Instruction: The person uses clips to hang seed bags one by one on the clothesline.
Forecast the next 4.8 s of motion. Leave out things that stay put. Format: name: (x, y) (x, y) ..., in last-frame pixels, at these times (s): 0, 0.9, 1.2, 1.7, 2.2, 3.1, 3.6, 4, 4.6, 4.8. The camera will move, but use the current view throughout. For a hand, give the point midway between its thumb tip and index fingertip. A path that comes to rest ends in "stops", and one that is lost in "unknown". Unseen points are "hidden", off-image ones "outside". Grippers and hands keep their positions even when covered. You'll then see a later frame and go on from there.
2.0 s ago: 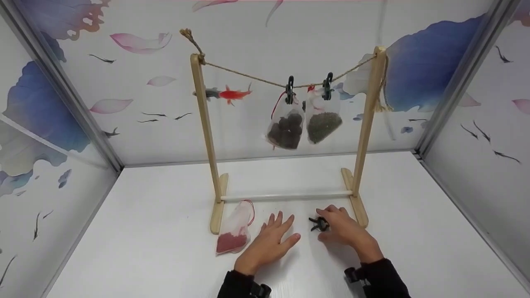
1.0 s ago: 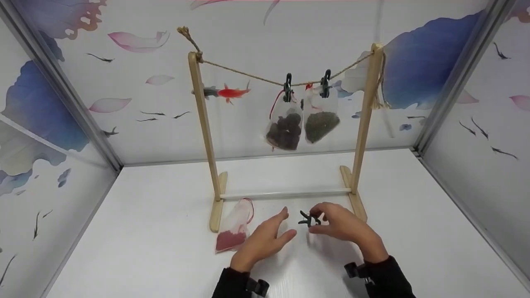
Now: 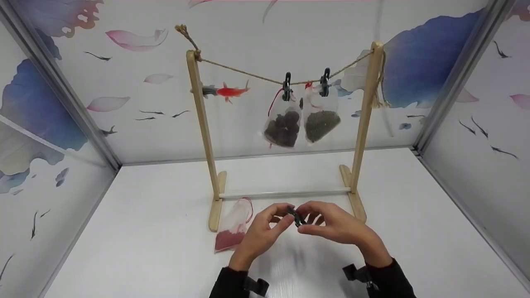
black plastic clip: (296, 217) (294, 217) (293, 218) (291, 219) (255, 204) (235, 202) stops
left hand: (297, 213) (296, 214) (294, 214) (290, 213) (253, 199) (232, 196) stops
right hand: (300, 222) (298, 222) (296, 224) (294, 224) (291, 221) (253, 226) stops

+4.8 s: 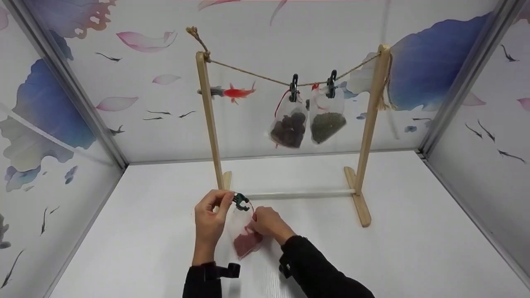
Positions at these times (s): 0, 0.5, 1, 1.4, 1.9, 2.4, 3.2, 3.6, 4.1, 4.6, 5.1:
black plastic clip: (240, 201) (239, 200) (237, 199) (236, 199) (236, 199) (236, 198) (234, 195) (232, 192) (234, 167) (229, 118) (230, 87)
mesh bag of red seeds: (244, 232) (246, 232) (246, 229) (247, 228) (250, 225) (253, 214) (256, 190) (257, 184) (258, 170) (254, 141) (254, 122)
left hand: (237, 195) (237, 194) (234, 192) (233, 192) (234, 192) (233, 192) (231, 190) (230, 188) (234, 164) (231, 114) (235, 78)
right hand: (256, 227) (258, 224) (256, 219) (258, 216) (258, 213) (261, 204) (265, 183) (266, 177) (266, 155) (259, 125) (258, 105)

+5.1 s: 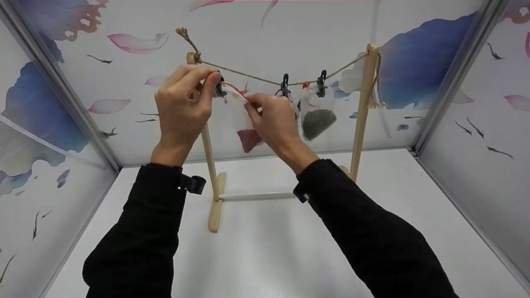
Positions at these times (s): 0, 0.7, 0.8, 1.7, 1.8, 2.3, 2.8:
black plastic clip: (219, 86) (222, 71) (224, 73) (232, 72) (232, 73) (235, 82) (237, 81)
left hand: (224, 77) (229, 57) (230, 59) (242, 77) (242, 79) (243, 86) (241, 90)
right hand: (250, 104) (251, 95) (250, 93) (247, 95) (246, 98) (240, 105) (239, 115)

